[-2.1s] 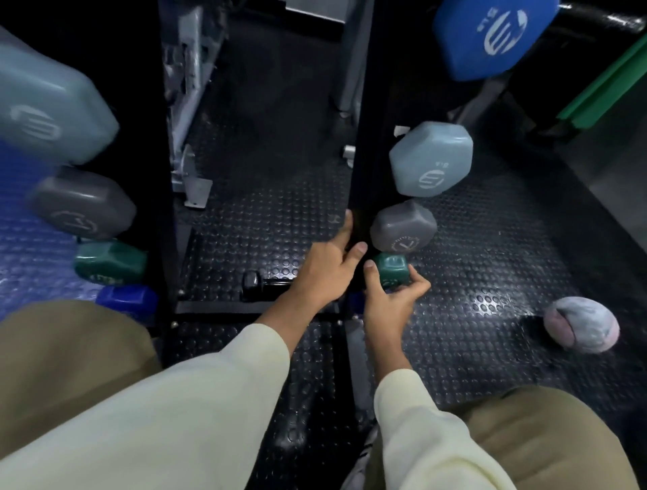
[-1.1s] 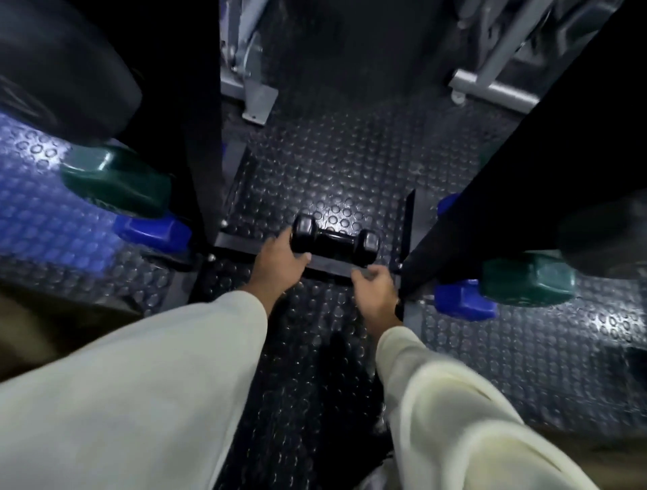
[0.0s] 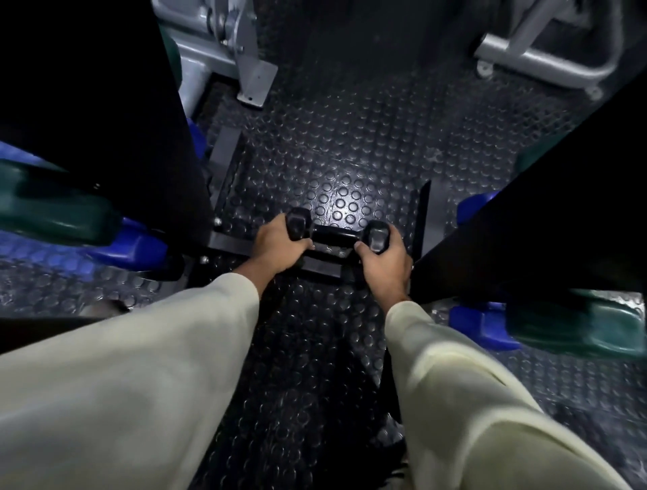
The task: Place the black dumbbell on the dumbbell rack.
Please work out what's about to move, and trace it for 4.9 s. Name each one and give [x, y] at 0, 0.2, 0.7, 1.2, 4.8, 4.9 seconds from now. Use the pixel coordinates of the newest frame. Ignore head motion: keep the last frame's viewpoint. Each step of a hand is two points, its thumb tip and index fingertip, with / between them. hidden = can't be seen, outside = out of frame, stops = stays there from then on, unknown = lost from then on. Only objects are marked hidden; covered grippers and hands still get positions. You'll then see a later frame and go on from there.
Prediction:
black dumbbell: [337, 234] [324, 242] [332, 345] [432, 437] [492, 330] [485, 332]
left hand: [311, 242]/[295, 226] [297, 250]/[286, 234] [304, 335]/[295, 313] [386, 410]/[378, 397] unknown
right hand: [359, 243]/[383, 227] [349, 246]/[382, 225] [366, 344]/[390, 321] [458, 430]/[486, 394] [459, 309]/[486, 311] [450, 320]/[484, 318]

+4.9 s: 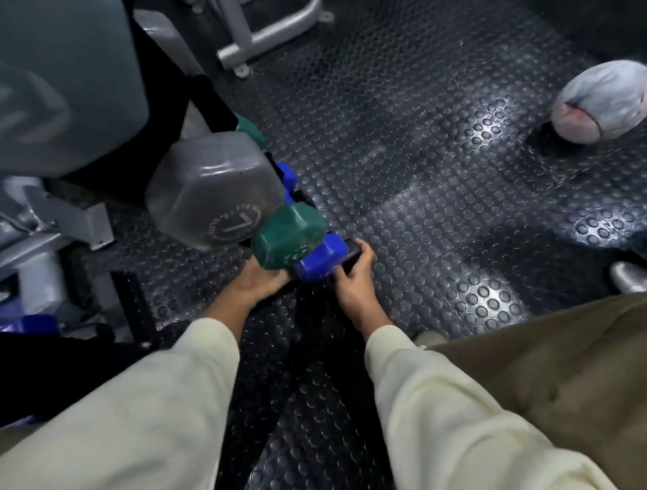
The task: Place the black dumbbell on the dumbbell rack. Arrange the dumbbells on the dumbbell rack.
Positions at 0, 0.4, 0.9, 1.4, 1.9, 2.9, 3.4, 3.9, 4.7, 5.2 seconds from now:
black dumbbell: [347, 253] [338, 273] [333, 272] [334, 273] [337, 270] [337, 270] [333, 279] stops
left hand: [291, 270]/[292, 263] [295, 272]/[295, 266] [292, 271]/[290, 263] [278, 259]/[272, 247] [285, 269]/[261, 234] [95, 447]/[95, 442] [49, 444]/[89, 427] outside unknown
right hand: [323, 266]/[348, 241] [317, 285]/[358, 252] [322, 291]/[351, 256] [321, 286]/[344, 254] [326, 284]/[353, 257] [324, 286]/[335, 278] [337, 283]/[325, 272] [310, 222]/[307, 202] unknown

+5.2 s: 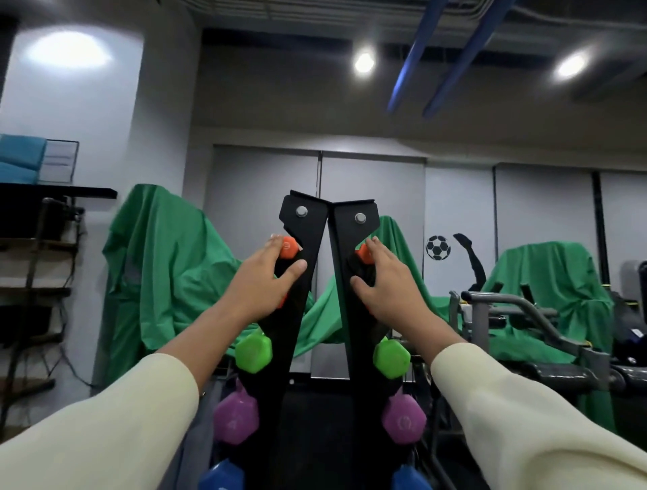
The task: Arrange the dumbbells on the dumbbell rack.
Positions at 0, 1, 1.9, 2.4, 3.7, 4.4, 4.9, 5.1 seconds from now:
left hand: [302, 260]/[283, 233] [265, 358]/[247, 316] outside/[206, 461] outside outside outside outside outside
right hand: [354, 277]/[370, 238] [377, 368]/[392, 324] outside/[418, 464] outside outside outside outside outside

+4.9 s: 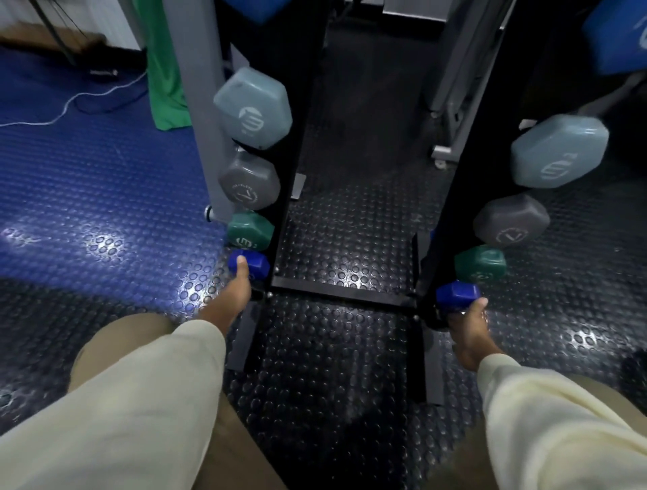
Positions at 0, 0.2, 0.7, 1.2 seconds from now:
left hand: [235, 255]/[241, 280] [221, 243]/[231, 261] [201, 109]/[229, 141] unknown
right hand: [484, 294]/[450, 313] [489, 291]/[459, 305] [581, 222]/[542, 229] outside

